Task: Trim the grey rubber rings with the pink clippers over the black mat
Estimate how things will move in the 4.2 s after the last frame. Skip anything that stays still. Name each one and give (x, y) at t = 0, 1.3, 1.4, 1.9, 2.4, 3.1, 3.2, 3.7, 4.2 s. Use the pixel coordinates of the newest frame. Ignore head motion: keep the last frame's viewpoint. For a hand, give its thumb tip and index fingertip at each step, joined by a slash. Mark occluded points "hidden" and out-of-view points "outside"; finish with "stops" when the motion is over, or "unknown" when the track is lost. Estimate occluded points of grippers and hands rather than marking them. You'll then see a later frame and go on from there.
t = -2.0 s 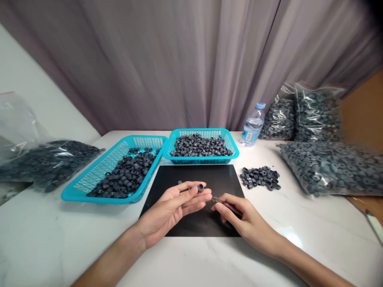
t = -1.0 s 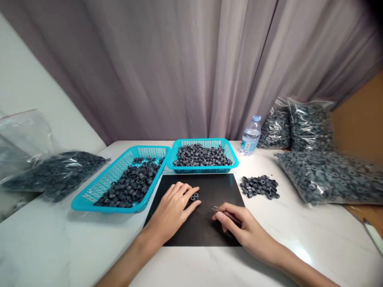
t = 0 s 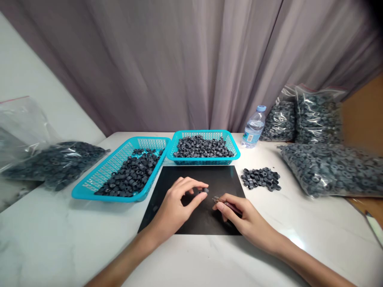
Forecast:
pink clippers: (229, 205) (228, 206) (227, 207) (227, 208) (228, 207) (227, 206) (228, 206) (228, 206) (231, 197)
grey rubber ring: (205, 191) (203, 191) (194, 183) hidden hidden hidden hidden hidden hidden
grey rubber ring: hidden hidden hidden (176, 196) (177, 198) (203, 204) (205, 204) (207, 200) (206, 196)
left hand: (203, 193)/(207, 188) (202, 192)/(207, 183) (192, 184)/(196, 176) (172, 191)/(173, 192) (177, 204)/(179, 199) (207, 210)/(209, 204) (207, 210)/(210, 204) (209, 203)/(209, 205) (208, 194)/(206, 209)
right hand: (217, 203)/(216, 214) (217, 205)/(218, 218) (217, 206)/(218, 218) (216, 206)/(218, 219) (216, 205)/(216, 216) (217, 204)/(220, 217) (217, 204)/(221, 218) (217, 205)/(220, 219) (222, 196)/(222, 209)

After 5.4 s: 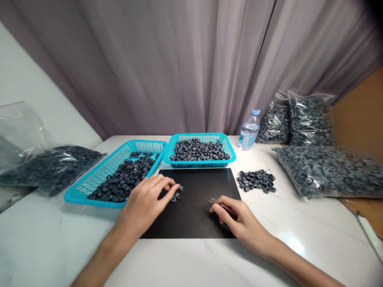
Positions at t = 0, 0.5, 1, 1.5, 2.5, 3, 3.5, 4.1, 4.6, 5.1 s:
pink clippers: (224, 207) (225, 208) (226, 205) (226, 203) (229, 197) (229, 198) (230, 199) (229, 222) (243, 204) (241, 196)
grey rubber ring: (174, 199) (178, 196) (208, 211) (211, 210) (207, 203) (208, 206) (208, 203) (213, 200) (246, 175) hidden
grey rubber ring: hidden hidden hidden hidden (216, 200) (215, 202) (215, 203) (209, 222) (222, 198) (225, 190)
left hand: (175, 187)/(173, 188) (181, 196)/(183, 189) (208, 218)/(215, 217) (211, 217)/(215, 211) (208, 207)/(208, 200) (208, 209)/(210, 201) (208, 206)/(211, 202) (213, 202)/(214, 200) (251, 179)/(252, 176) (213, 196)/(211, 197)
right hand: (214, 206)/(214, 218) (214, 206)/(214, 217) (213, 210)/(220, 216) (214, 205)/(223, 218) (221, 198)/(228, 213) (221, 199)/(229, 213) (220, 200)/(229, 214) (216, 224)/(214, 227) (230, 201)/(225, 203) (231, 192)/(235, 203)

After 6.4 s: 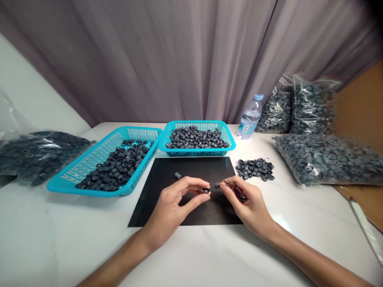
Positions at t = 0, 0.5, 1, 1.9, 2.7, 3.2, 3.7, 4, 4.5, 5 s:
pink clippers: (235, 190) (238, 192) (238, 191) (237, 191) (235, 194) (232, 192) (227, 193) (229, 188) (230, 189) (230, 195)
grey rubber ring: (217, 186) (219, 185) (218, 185) (218, 185) (216, 189) (215, 190) (211, 199) (209, 195) (207, 194) (210, 192)
grey rubber ring: (205, 191) (207, 191) (209, 196) (208, 195) (195, 183) hidden hidden hidden hidden hidden
left hand: (208, 197)/(208, 189) (208, 197)/(207, 188) (210, 203)/(214, 192) (211, 202)/(212, 195) (195, 186)/(196, 182) (194, 187)/(195, 175) (212, 204)/(215, 199) (214, 202)/(211, 196) (213, 199)/(207, 191) (214, 196)/(215, 191)
right hand: (224, 187)/(224, 193) (225, 186)/(223, 191) (225, 187)/(224, 191) (224, 187)/(223, 192) (222, 190)/(223, 196) (218, 190)/(224, 201) (215, 196)/(221, 206) (219, 188)/(226, 201) (219, 188)/(225, 200) (215, 200)/(217, 196)

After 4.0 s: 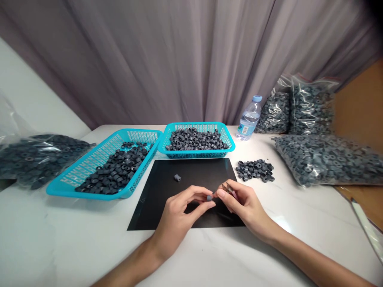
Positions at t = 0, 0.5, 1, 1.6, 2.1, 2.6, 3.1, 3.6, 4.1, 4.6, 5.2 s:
pink clippers: (230, 191) (231, 191) (231, 197) (234, 195) (233, 195) (233, 192) (233, 189) (232, 191) (229, 194) (224, 199) (231, 190)
grey rubber ring: (177, 178) (177, 178) (177, 178) (177, 178) (177, 178) (177, 178) (177, 178) (177, 178) (180, 183) (206, 201) (206, 198)
left hand: (215, 205)/(212, 198) (214, 201)/(207, 194) (214, 199)/(215, 193) (215, 200)/(222, 197) (214, 201)/(221, 196) (212, 195)/(219, 198) (208, 191)/(218, 202) (137, 159)/(142, 153) (182, 186)/(188, 185) (210, 205)/(210, 202) (210, 204)/(210, 195)
right hand: (220, 190)/(226, 203) (220, 190)/(225, 202) (215, 202)/(217, 199) (217, 199)/(220, 197) (217, 197)/(219, 195) (221, 190)/(219, 196) (223, 187)/(219, 194) (219, 188)/(218, 197) (218, 191)/(217, 201) (210, 203)/(213, 204) (218, 189)/(222, 197)

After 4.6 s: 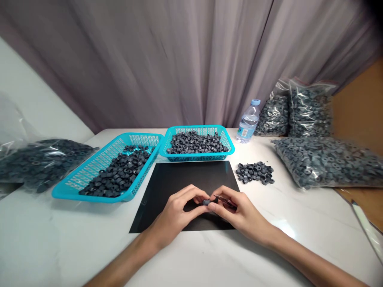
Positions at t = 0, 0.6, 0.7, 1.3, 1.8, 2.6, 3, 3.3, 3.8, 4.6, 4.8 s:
pink clippers: (224, 201) (231, 192) (231, 192) (230, 192) (231, 195) (229, 201) (228, 205) (228, 203) stops
grey rubber ring: (206, 203) (206, 200) (207, 199) (204, 194) (204, 193) (205, 197) (204, 197) (201, 197) (202, 196) hidden hidden
grey rubber ring: hidden (215, 192) (216, 190) (214, 191) (213, 194) (211, 198) (211, 202) stops
left hand: (210, 207)/(210, 204) (210, 206)/(210, 197) (210, 205)/(210, 197) (204, 190)/(209, 190) (205, 189)/(207, 197) (203, 190)/(208, 197) (212, 203)/(213, 200) (210, 204)/(210, 198) (210, 202)/(212, 197) (208, 197)/(212, 200) (208, 197)/(210, 203)
right hand: (210, 204)/(213, 206) (218, 191)/(223, 199) (219, 188)/(224, 197) (218, 189)/(223, 197) (216, 196)/(220, 200) (216, 199)/(217, 203) (214, 205)/(216, 207) (214, 203)/(217, 207) (212, 202)/(211, 201) (212, 204)/(213, 205) (212, 205)/(215, 207)

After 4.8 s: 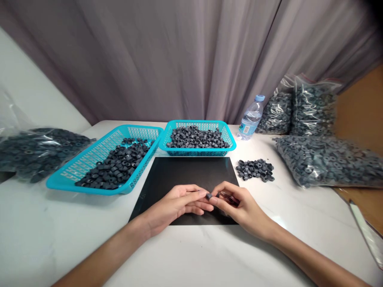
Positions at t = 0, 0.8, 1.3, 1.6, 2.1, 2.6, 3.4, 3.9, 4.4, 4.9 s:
pink clippers: (226, 197) (223, 193) (222, 199) (218, 199) (213, 198) (213, 197) (214, 199) stops
handful of grey rubber rings: hidden hidden hidden hidden (182, 135) (183, 131) (185, 135) (188, 164) (188, 166) (183, 166)
left hand: (207, 192)/(210, 198) (135, 153)/(132, 149) (146, 157)/(139, 155) (173, 156)/(175, 157) (193, 135)/(191, 130) (195, 130)/(193, 124) (191, 133)/(186, 141) (192, 164)/(190, 166) (194, 166)/(190, 162) (186, 171)/(179, 157)
right hand: (211, 200)/(214, 203) (211, 191)/(214, 202) (210, 196)/(212, 206) (208, 197)/(211, 207) (204, 199)/(207, 205) (203, 197)/(207, 205) (205, 198)/(207, 207) (206, 197)/(208, 207) stops

